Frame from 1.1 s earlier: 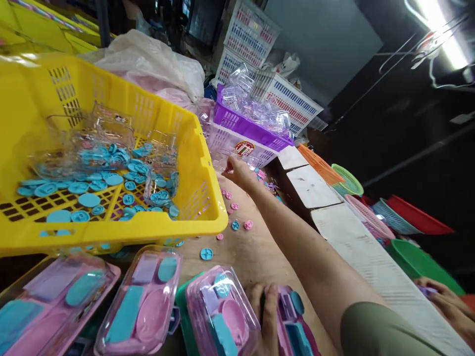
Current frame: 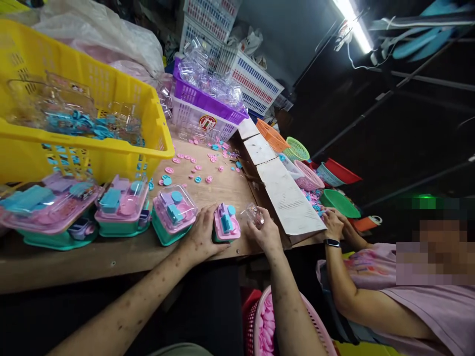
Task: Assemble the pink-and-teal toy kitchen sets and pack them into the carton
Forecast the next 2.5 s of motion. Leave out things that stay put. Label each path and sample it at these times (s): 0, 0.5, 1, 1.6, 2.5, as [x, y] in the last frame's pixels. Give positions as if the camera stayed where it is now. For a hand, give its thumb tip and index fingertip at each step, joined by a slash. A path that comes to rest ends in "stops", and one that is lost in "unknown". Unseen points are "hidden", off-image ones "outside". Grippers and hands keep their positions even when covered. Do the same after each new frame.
clear plastic cover: [252, 217] [246, 207] [220, 216] [226, 210] [224, 216]
right hand: [248, 220]/[256, 212] [257, 195]/[249, 185] [227, 210]/[217, 200] [226, 207]/[219, 196] [226, 212]/[219, 201]

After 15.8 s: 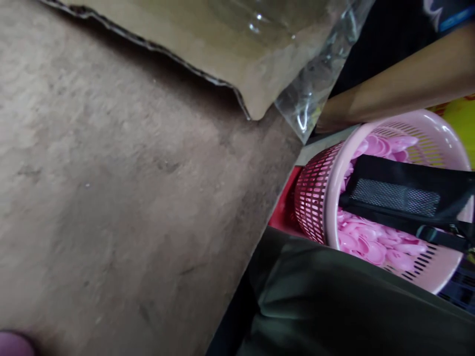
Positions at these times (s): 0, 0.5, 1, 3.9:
teal toy kitchen base: hidden [212, 156] [212, 156] [214, 190]

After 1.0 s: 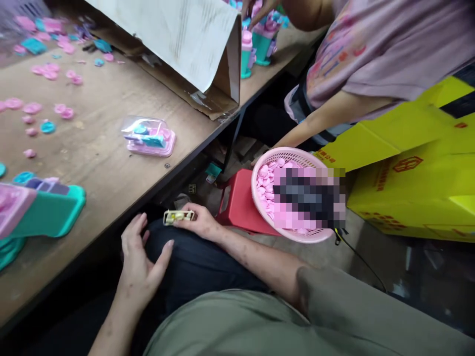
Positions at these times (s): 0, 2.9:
teal toy kitchen base: [213, 172] [210, 194]
pale yellow accessory frame: [179, 217] [156, 233]
left hand: [170, 240]/[149, 213] [160, 223]/[156, 233]
right hand: [167, 221]/[177, 218] [208, 187]/[212, 184]

